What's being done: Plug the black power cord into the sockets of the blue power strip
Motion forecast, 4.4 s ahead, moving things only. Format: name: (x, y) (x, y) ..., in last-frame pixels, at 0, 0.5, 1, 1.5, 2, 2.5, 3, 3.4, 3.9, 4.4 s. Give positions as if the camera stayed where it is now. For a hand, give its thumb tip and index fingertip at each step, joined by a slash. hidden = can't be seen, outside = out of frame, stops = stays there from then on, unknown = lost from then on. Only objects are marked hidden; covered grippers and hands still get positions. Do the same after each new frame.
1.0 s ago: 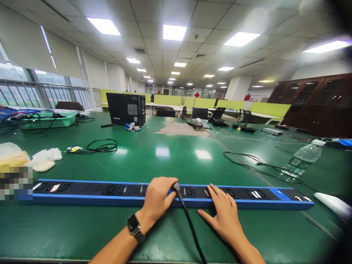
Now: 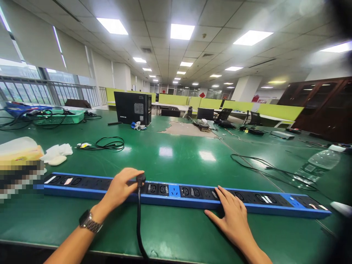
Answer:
black power cord with plug: (140, 181) (138, 187) (177, 187) (178, 191) (213, 193) (212, 193) (185, 187) (179, 190) (138, 181) (139, 188)
left hand: (140, 182)/(144, 174) (137, 189)/(141, 171) (142, 187)/(142, 172) (175, 193)/(185, 184) (208, 195)/(211, 187) (174, 202)/(176, 190) (169, 189)/(170, 182) (175, 197)/(182, 183) (136, 183)/(141, 174) (134, 192)/(142, 180)
right hand: (207, 208)/(214, 190) (140, 196)/(139, 177) (174, 190)/(172, 181) (186, 200)/(187, 181) (211, 203)/(215, 187) (210, 197)/(210, 188) (185, 192)/(183, 186) (184, 194)/(177, 189) (187, 195)/(185, 193) (142, 195)/(138, 184)

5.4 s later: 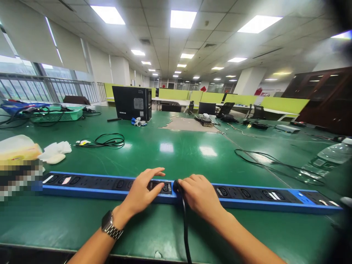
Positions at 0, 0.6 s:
black power cord with plug: (178, 187) (199, 191)
left hand: (161, 184)/(165, 171) (192, 193)/(202, 186)
right hand: (184, 188)/(177, 185) (230, 189)/(228, 185)

